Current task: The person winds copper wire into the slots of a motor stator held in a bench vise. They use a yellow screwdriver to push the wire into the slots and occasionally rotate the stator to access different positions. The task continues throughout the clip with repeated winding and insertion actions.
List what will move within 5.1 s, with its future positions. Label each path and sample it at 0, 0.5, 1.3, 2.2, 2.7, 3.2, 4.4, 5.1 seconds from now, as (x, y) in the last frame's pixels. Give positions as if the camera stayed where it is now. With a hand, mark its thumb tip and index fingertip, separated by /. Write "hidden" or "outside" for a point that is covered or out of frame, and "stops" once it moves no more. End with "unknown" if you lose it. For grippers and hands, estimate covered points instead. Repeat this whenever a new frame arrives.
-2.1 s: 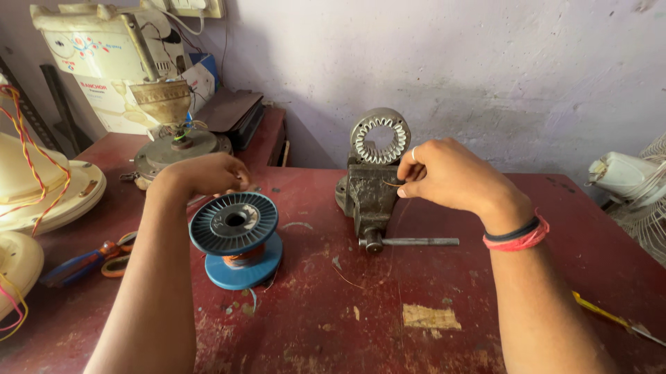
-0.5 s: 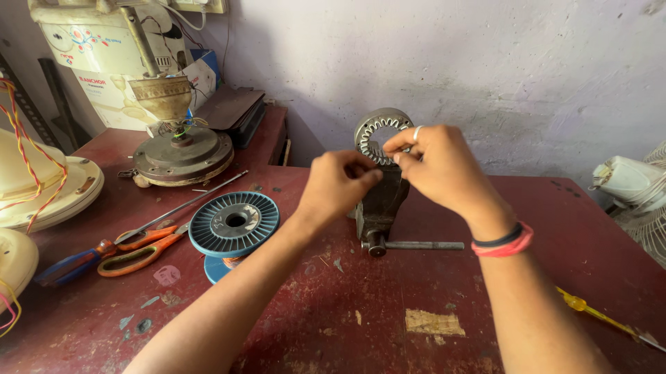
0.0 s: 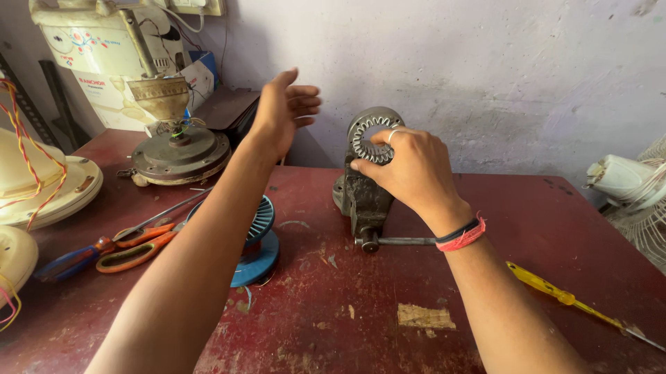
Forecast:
thin copper wire: (366, 154) (366, 151) (372, 152) (375, 161) (371, 164) (379, 170) (385, 161) (376, 161)
left hand: (291, 72)/(315, 95) (344, 85)/(372, 124) (345, 85)/(387, 131) (346, 95)/(377, 144) (340, 89)/(379, 141) (338, 89)/(373, 144) (344, 98)/(367, 146) (351, 103)/(375, 147)
right hand: (356, 166)/(374, 145) (353, 163)/(373, 146) (359, 166)/(374, 144) (370, 171)/(378, 157) (372, 164)/(375, 161) (383, 175)/(380, 165) (387, 162)/(388, 158) (377, 172)/(377, 154)

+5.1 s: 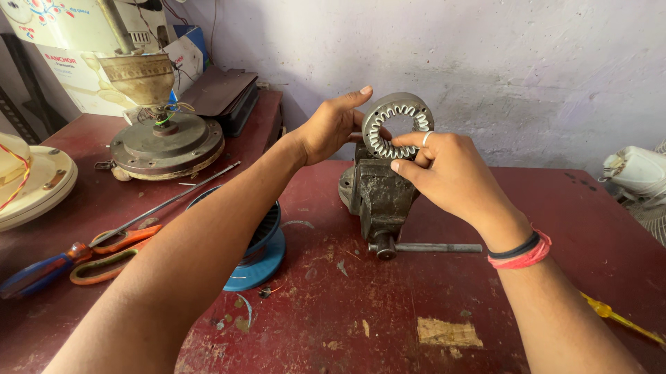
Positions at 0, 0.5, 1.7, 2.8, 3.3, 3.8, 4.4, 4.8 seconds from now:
thin copper wire: (392, 154) (394, 161) (397, 163) (405, 164) stops
left hand: (366, 85)/(390, 137) (369, 88)/(388, 139) (374, 89)/(394, 130) (374, 155)/(398, 109) (386, 157)/(398, 130) (392, 168)/(394, 140) (390, 160)/(390, 139) (394, 170)/(392, 144)
right hand: (395, 166)/(395, 145) (400, 164)/(397, 157) (402, 166)/(400, 162) (413, 167)/(416, 177) (413, 169)/(421, 183) stops

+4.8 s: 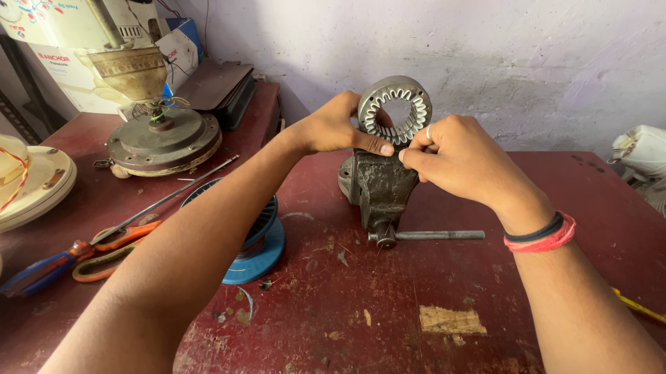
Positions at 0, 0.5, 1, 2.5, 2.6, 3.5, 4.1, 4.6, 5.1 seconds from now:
thin copper wire: (400, 152) (401, 146) (399, 154) (411, 184) (412, 184) (402, 159) (392, 140) (389, 143) (404, 140)
left hand: (389, 155)/(388, 130) (392, 158)/(389, 135) (385, 157)/(389, 120) (388, 153)/(388, 132) (388, 153)/(389, 133) (379, 140)/(386, 127) (372, 142)/(383, 126) (378, 146)/(381, 128) (386, 150)/(386, 129)
right hand: (406, 156)/(417, 171) (406, 149)/(409, 162) (405, 158)/(411, 173) (408, 180)/(431, 200) (409, 180)/(433, 200) (394, 165)/(418, 170) (393, 143)/(397, 136) (395, 144)/(388, 140) (417, 134)/(412, 128)

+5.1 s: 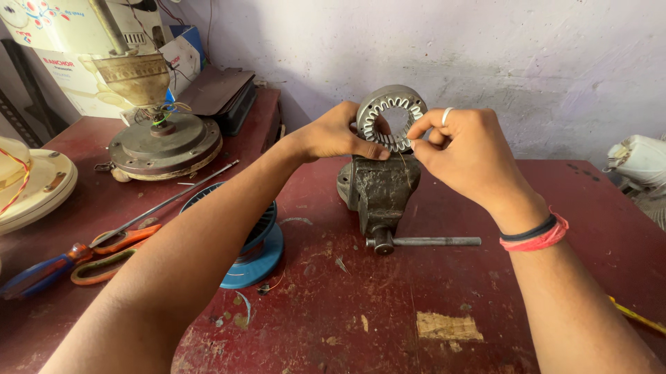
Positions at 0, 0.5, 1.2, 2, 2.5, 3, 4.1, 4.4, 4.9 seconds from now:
yellow screwdriver: (617, 305) (617, 305) (617, 305) (617, 305) (598, 284) outside (431, 90) (424, 92) (416, 98)
thin copper wire: (404, 151) (390, 153) (402, 158) (403, 162) (405, 161) (402, 162) stops
left hand: (386, 160)/(387, 138) (384, 162)/(393, 136) (378, 158)/(385, 127) (381, 157)/(367, 100) (383, 149)/(371, 102) (376, 144)/(376, 109) (376, 148)/(373, 115) stops
right hand: (416, 145)/(411, 139) (397, 157)/(388, 153) (501, 84)/(494, 82) (526, 154)/(519, 144) (616, 299)/(610, 285) (596, 61)/(598, 49) (405, 91)/(423, 74) (398, 91)/(417, 77) (395, 95)/(416, 82)

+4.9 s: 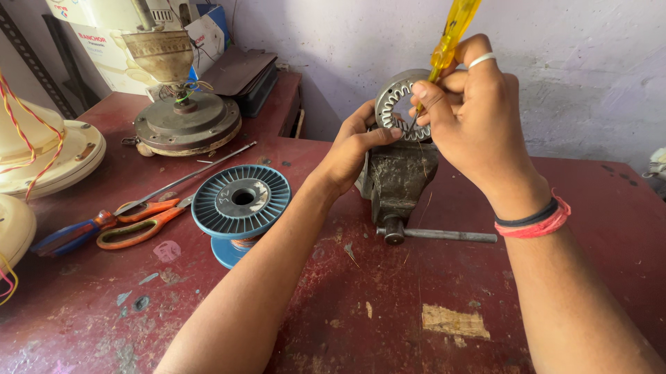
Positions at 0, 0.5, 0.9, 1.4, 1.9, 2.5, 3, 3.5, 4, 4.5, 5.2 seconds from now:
yellow screwdriver: (437, 69) (440, 66) (433, 71) (427, 66) (550, 13) (493, 174) (577, 53) (501, 67) (488, 70) (484, 73) (527, 51)
left hand: (396, 133)/(398, 103) (401, 136)/(400, 105) (404, 134)/(403, 105) (404, 131)/(402, 106) (400, 138)/(405, 119) stops
right hand: (419, 81)/(443, 67) (423, 78)/(447, 63) (414, 84)/(441, 71) (415, 84)/(436, 70) (521, 26)/(551, 21) (494, 171)/(492, 175) (546, 65)/(538, 72) (468, 77)/(472, 74) (453, 77)/(462, 75) (449, 79)/(458, 78) (487, 56)/(486, 55)

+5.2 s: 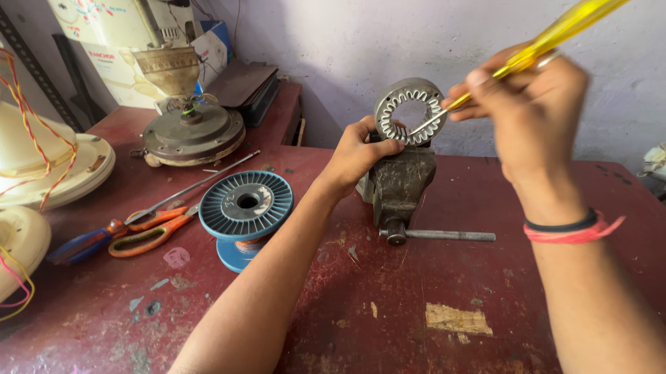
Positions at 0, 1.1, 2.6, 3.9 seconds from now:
yellow screwdriver: (512, 66) hidden (493, 214) (493, 214)
left hand: (400, 145)/(400, 130) (403, 145)/(401, 132) (399, 143)/(402, 116) (396, 148)/(397, 123)
right hand: (478, 68)/(477, 68) (462, 195)/(457, 175) (499, 106)/(491, 101) (406, 151)/(402, 115)

